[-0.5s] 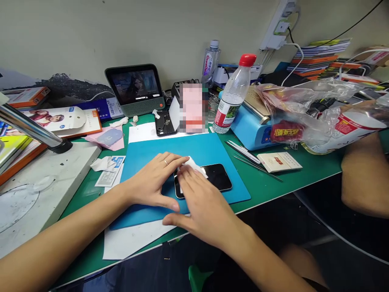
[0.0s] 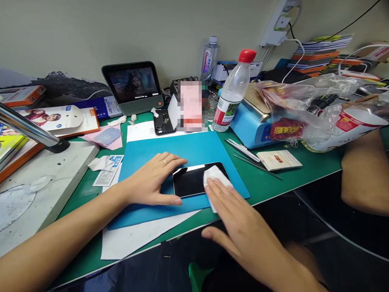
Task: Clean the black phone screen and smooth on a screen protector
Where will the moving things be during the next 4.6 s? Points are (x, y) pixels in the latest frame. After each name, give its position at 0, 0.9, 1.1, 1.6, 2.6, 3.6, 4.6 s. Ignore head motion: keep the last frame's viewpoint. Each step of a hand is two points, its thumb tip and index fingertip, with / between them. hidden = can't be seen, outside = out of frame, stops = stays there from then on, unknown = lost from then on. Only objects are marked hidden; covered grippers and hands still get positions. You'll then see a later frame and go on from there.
white cleaning wipe: (216, 183) (192, 183) (223, 179) (227, 170) (225, 168) (190, 172) (193, 183)
left hand: (184, 206)/(189, 163) (168, 179)/(176, 174) (181, 194)/(181, 174) (184, 201)/(185, 172) (185, 202)/(185, 172) (184, 206)/(189, 164) (181, 210)/(188, 164)
right hand: (200, 227)/(203, 185) (174, 238)/(177, 192) (210, 215)/(207, 182) (211, 195)/(213, 168) (212, 182)/(215, 163) (161, 226)/(178, 175) (177, 233)/(182, 185)

